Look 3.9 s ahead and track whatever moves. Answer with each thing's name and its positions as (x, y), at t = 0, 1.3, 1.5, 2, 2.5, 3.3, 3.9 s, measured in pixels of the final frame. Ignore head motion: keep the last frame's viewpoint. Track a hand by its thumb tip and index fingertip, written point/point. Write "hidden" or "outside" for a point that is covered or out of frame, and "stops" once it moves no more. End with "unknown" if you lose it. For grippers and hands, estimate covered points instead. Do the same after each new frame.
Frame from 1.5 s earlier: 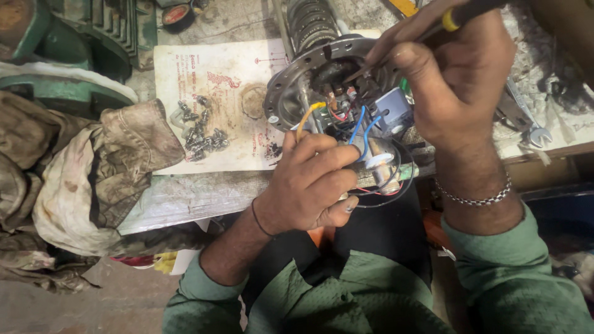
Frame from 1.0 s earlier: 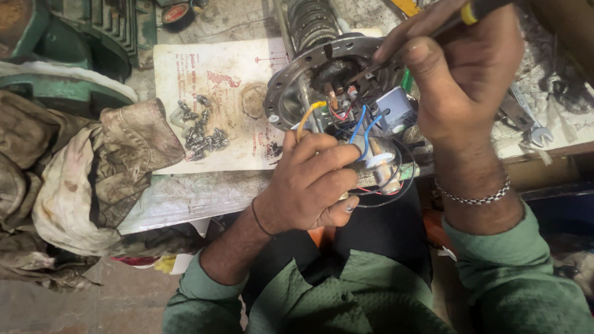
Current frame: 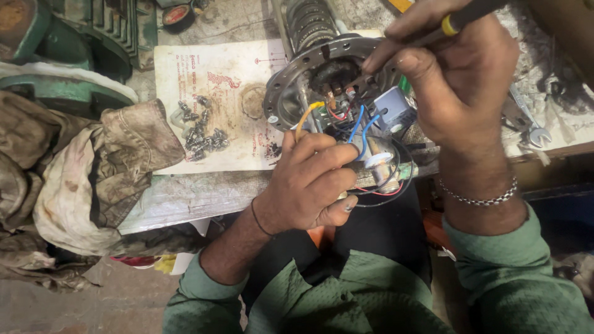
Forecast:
black and yellow screwdriver: (448, 26) (461, 38) (471, 47) (466, 64) (457, 59) (513, 37) (454, 39)
right hand: (403, 57)/(407, 37) (399, 61)/(413, 54) (406, 65)/(422, 59) (398, 58)/(405, 64) (401, 61)/(411, 60) stops

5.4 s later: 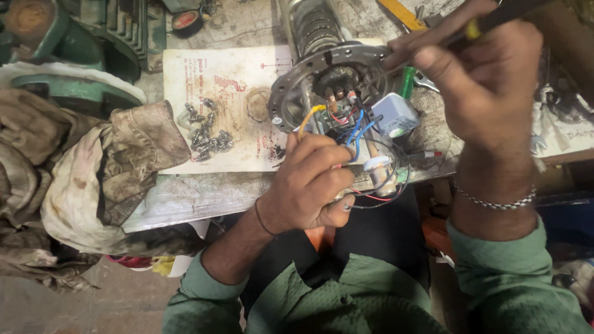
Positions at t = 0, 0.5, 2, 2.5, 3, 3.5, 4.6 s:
coiled heating element assembly with flange and wires: (336, 90) (339, 108) (344, 117) (356, 133) (354, 136) (353, 129) (362, 135)
black and yellow screwdriver: (471, 30) (497, 66) (414, 207) (388, 216) (397, 222) (418, 202) (521, 20)
left hand: (353, 199)/(347, 177) (366, 208)/(345, 196) (349, 229)/(349, 211) (343, 231)/(348, 215) (345, 231)/(358, 213) (362, 223)/(392, 201) (387, 206)/(382, 206)
right hand: (421, 52)/(423, 51) (445, 93)/(443, 89) (393, 211)/(402, 181) (390, 214)/(385, 193) (390, 209)/(383, 190) (404, 207)/(421, 181) (495, 32)/(467, 54)

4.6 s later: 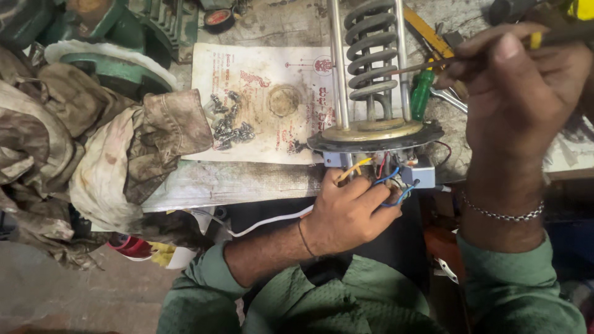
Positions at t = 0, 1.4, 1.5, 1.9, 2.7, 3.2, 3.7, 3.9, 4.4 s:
black and yellow screwdriver: (534, 41) (509, 53) (532, 49) (526, 56) (533, 24) (537, 24) (522, 42) (516, 43) (512, 35)
left hand: (393, 209)/(388, 209) (391, 186)/(367, 130) (387, 186)/(364, 134) (388, 185)/(365, 135) (388, 188)/(364, 135) (389, 192)/(365, 136) (390, 192)/(367, 137) (390, 195)/(366, 136) (391, 198)/(366, 137)
right hand: (509, 50)/(481, 69) (477, 68)/(457, 66) (493, 60)/(476, 71) (490, 71)/(469, 77) (445, 55)/(461, 43) (453, 56)/(470, 45) (442, 61)/(460, 53) (438, 56)/(453, 56) (439, 62)/(456, 50)

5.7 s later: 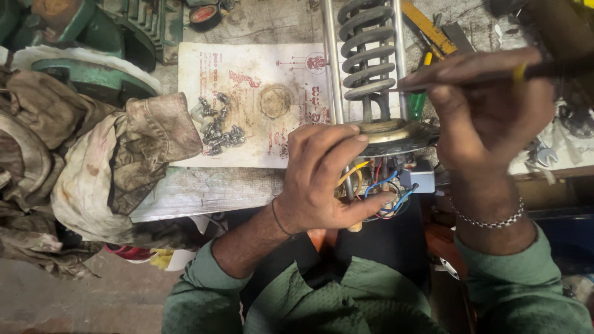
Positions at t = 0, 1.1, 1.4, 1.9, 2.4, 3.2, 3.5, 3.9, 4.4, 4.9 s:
black and yellow screwdriver: (518, 73) (498, 81) (511, 72) (523, 67) (531, 60) (466, 87) (456, 112) (461, 116) (468, 100) (476, 97)
right hand: (436, 79)/(462, 69) (423, 78)/(440, 68) (430, 75)/(444, 73) (442, 79)/(455, 75) (442, 77)/(462, 71) (412, 78)/(418, 77) (414, 94)/(416, 94) (411, 83)/(413, 86) (419, 88)/(417, 88) (421, 88)/(421, 90)

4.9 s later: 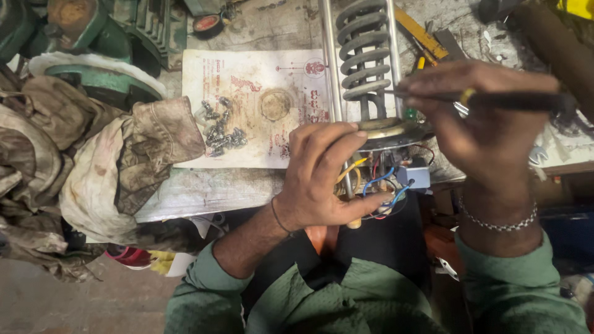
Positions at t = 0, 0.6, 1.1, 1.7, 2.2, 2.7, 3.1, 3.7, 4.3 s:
black and yellow screwdriver: (466, 96) (456, 84) (466, 68) (463, 94) (483, 72) (465, 97) (444, 109) (448, 105) (459, 76)
right hand: (415, 89)/(414, 90) (410, 83)/(415, 84) (414, 80)/(420, 78) (410, 85)/(413, 81) (424, 87)/(446, 71) (419, 93)/(430, 88) (419, 92)/(418, 100) (415, 81)/(417, 86) (435, 78)/(437, 81)

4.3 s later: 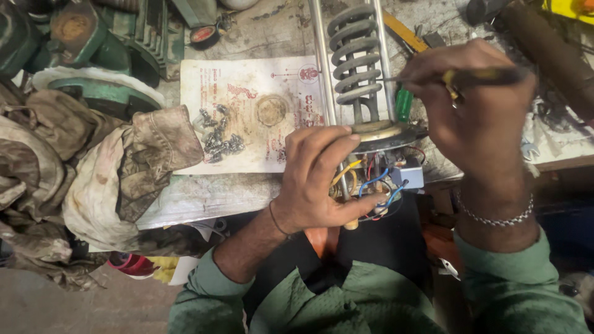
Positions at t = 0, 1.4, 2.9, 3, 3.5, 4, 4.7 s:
black and yellow screwdriver: (448, 77) (445, 105) (522, 49) (528, 27) (515, 24) (523, 14) (520, 11)
right hand: (425, 80)/(427, 83) (400, 106)/(409, 100) (454, 58)/(463, 49) (456, 48)/(464, 45) (450, 49)/(469, 42) (458, 41)/(485, 20) (455, 41)/(483, 20)

